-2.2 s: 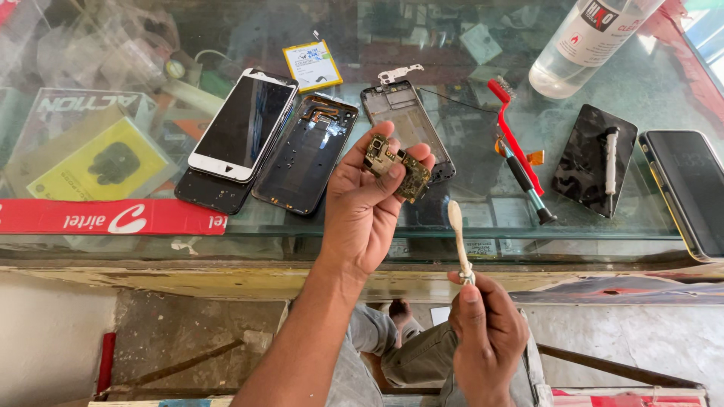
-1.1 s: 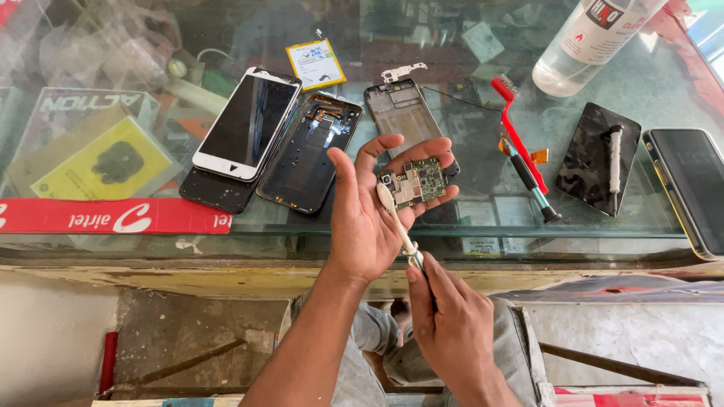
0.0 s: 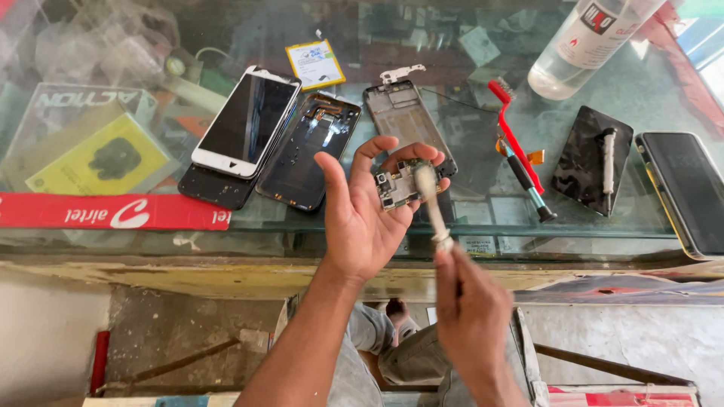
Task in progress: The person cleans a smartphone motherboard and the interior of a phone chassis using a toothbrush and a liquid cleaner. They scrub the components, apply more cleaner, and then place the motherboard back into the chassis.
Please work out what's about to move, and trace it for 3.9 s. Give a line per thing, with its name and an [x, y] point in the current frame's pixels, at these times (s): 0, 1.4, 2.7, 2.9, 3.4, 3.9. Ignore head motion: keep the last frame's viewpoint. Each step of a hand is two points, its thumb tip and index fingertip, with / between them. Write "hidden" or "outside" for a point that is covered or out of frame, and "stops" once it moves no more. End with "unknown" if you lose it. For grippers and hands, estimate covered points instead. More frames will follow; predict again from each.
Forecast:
smartphone motherboard: [407, 184] [406, 186] [362, 181] [362, 176] [393, 91] [416, 128]
cream toothbrush with wrapped handle: [440, 232] [503, 272] [495, 157] stops
grey metal phone chassis: [407, 124] [407, 124] [419, 151] [424, 183] [430, 205] [436, 216]
left hand: [315, 154]/[392, 148] [405, 183]/[392, 147] [356, 168]/[347, 150] [357, 165]/[347, 146] [399, 84]/[399, 70] [418, 127]/[417, 112]
right hand: [429, 263]/[435, 258] [505, 291]/[518, 273] [411, 221]/[425, 184] [425, 251]/[424, 218] [495, 272]/[510, 245] [453, 285]/[452, 263]

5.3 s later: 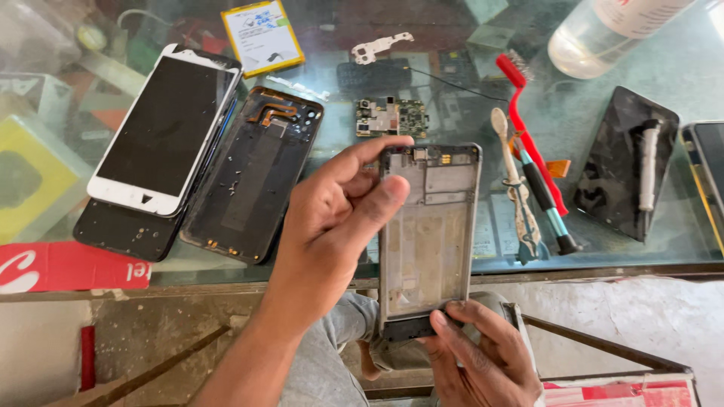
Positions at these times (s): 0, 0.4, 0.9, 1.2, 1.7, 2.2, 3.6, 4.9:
cream toothbrush with wrapped handle: [515, 183] [515, 183] [515, 183] [515, 183] [515, 183] [515, 183] [515, 183] [408, 298]
grey metal phone chassis: [428, 241] [413, 195] [426, 201] [424, 201] [423, 195] [425, 190] [396, 227] [405, 243]
clear spray bottle of PCB cleaner: [617, 20] [617, 20] [617, 20] outside [505, 373] outside hidden outside
left hand: [406, 182]/[416, 136] [349, 127]/[469, 137] [361, 135]/[477, 132] [359, 133]/[478, 133] [368, 145]/[474, 151] [369, 155]/[448, 152] [333, 157]/[446, 163] [295, 167]/[454, 130]
right hand: [430, 331]/[440, 315] [452, 321]/[482, 306] outside outside [458, 322]/[609, 128] [431, 314]/[580, 122] unknown

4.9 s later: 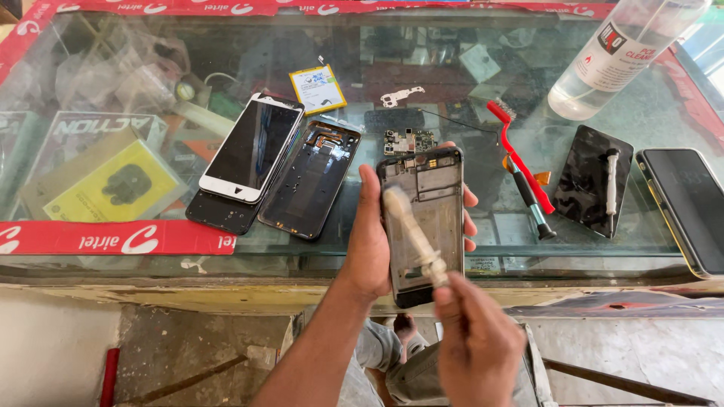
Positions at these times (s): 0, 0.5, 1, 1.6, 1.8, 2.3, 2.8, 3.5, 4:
cream toothbrush with wrapped handle: [428, 254] [459, 224] [463, 238] [463, 236] [467, 235] [466, 234] [447, 256] [471, 243] [480, 269]
grey metal phone chassis: [424, 225] [433, 230] [434, 237] [431, 234] [431, 234] [429, 236] [430, 232] [439, 234] [440, 236]
left hand: [362, 164]/[453, 148] [373, 167]/[457, 154] [385, 171]/[467, 162] [374, 168]/[463, 171] [373, 169]/[459, 164] [375, 168]/[460, 157] [376, 171]/[459, 158] [393, 184]/[469, 182] [406, 203]/[468, 174]
right hand: [452, 282]/[458, 269] [469, 265]/[476, 253] [480, 262]/[487, 249] [497, 256]/[502, 246] [500, 260]/[504, 253] [490, 259]/[493, 249] [490, 270]/[492, 260] [505, 267]/[492, 253] [535, 275]/[532, 246]

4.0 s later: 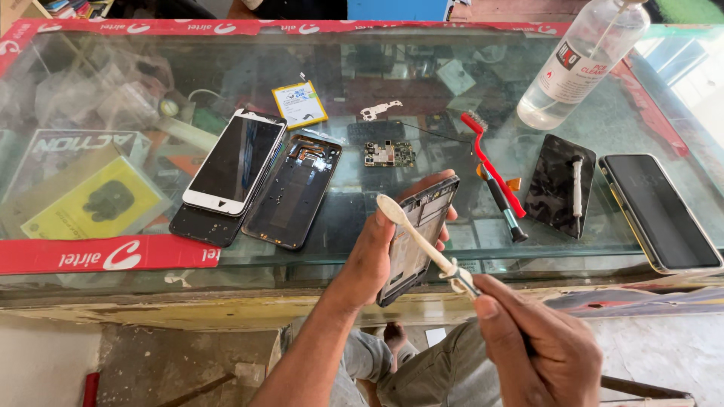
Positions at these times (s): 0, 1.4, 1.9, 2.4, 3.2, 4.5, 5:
cream toothbrush with wrapped handle: [446, 267] [464, 244] [413, 280] [426, 276] [425, 353] [422, 227] [515, 233]
grey metal phone chassis: [416, 239] [406, 235] [408, 234] [402, 232] [396, 225] [391, 233] [389, 230]
left hand: [381, 208]/[442, 179] [348, 180]/[441, 205] [342, 176]/[439, 201] [341, 175]/[437, 196] [321, 172]/[416, 191] stops
right hand: [504, 272]/[502, 245] [489, 285]/[494, 268] [451, 289]/[457, 277] [453, 306]/[457, 293] [453, 354]/[459, 346] [429, 254]/[436, 246] [539, 259]/[554, 246]

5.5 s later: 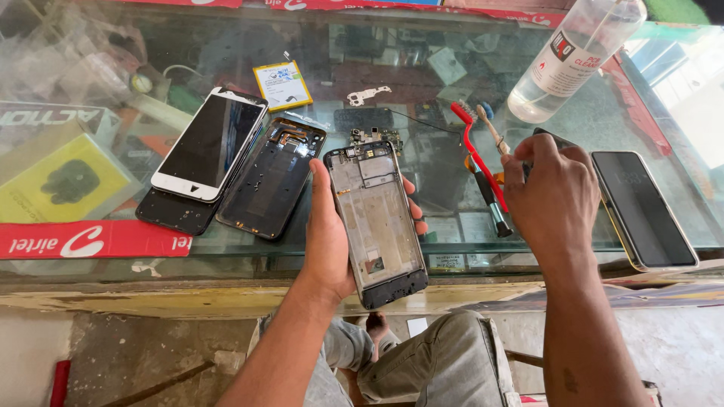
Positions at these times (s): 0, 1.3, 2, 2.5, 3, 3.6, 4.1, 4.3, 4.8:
smartphone motherboard: [376, 137] [379, 141] [382, 125] [386, 168] [386, 168] [389, 166] stops
grey metal phone chassis: [377, 223] [409, 230] [404, 222] [396, 210] stops
left hand: [305, 161]/[402, 185] [357, 155]/[367, 108] [369, 145]/[367, 104] [372, 182]/[372, 150] [372, 181]/[378, 149] [382, 180]/[388, 151] [385, 174]/[388, 164] [384, 180]/[384, 160] [374, 180]/[385, 159]
right hand: [511, 160]/[526, 159] [424, 295]/[427, 272] [418, 285]/[421, 262] [412, 228]/[428, 187] [396, 229]/[417, 192] [407, 215]/[413, 195] [416, 212]/[412, 194] stops

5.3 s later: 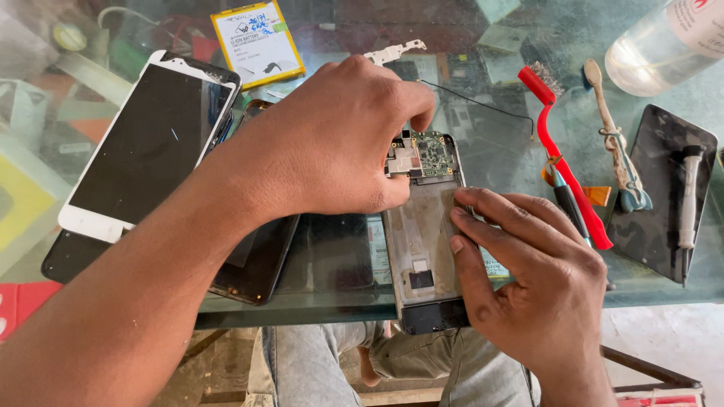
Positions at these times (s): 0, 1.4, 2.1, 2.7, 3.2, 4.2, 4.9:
smartphone motherboard: [416, 156] [425, 151] [434, 147] [432, 145] [411, 164] [418, 168] [424, 165]
grey metal phone chassis: [429, 234] [430, 225] [445, 221] [440, 218] [413, 238] stops
left hand: [391, 173]/[402, 129] [407, 174]/[425, 136] [413, 169]/[439, 128] [410, 168]/[439, 127] [399, 185]/[412, 150] [399, 183]/[395, 153] [404, 181]/[398, 159]
right hand: [465, 234]/[459, 209] [464, 236]/[459, 217] [464, 240]/[467, 213] [458, 245]/[463, 225] [450, 242]/[442, 220] stops

